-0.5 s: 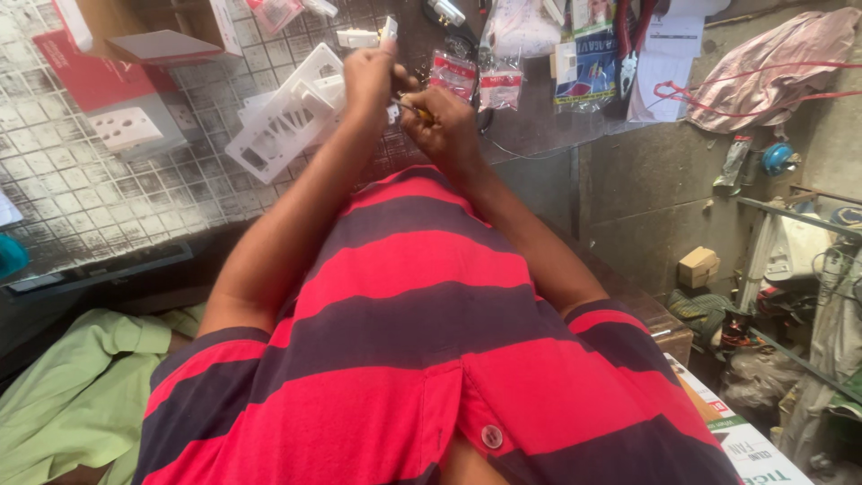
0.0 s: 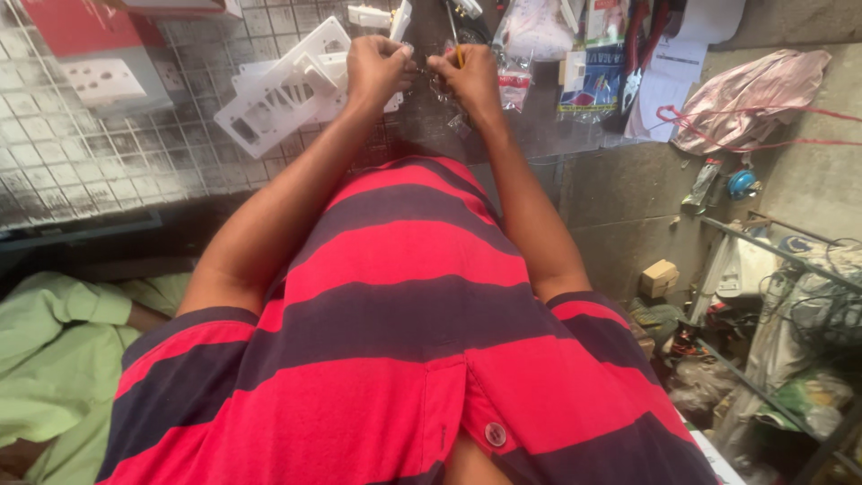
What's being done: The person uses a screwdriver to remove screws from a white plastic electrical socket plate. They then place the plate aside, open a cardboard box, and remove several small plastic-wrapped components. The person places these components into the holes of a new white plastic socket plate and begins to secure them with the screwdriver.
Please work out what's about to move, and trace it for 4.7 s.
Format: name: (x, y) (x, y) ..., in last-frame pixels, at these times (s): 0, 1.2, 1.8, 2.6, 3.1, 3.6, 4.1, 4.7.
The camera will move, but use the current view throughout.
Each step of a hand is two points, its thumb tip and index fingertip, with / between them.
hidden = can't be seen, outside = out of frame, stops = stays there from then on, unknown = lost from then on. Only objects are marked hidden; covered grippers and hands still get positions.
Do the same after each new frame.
yellow-handled screwdriver: (458, 51) (462, 59) (477, 62) (399, 8) (383, 4) (371, 19) (448, 42) (412, 38)
white switch module: (369, 16) hidden hidden hidden outside outside stops
left hand: (411, 41)/(411, 47) (422, 81)/(421, 82) (413, 49)/(415, 56) unknown
right hand: (425, 54)/(436, 70) (439, 64)/(442, 61) (461, 65)/(464, 63) (388, 24)/(389, 4) (371, 16)/(381, 15) (359, 24)/(373, 21) (425, 38)/(424, 19) (416, 60)/(411, 47)

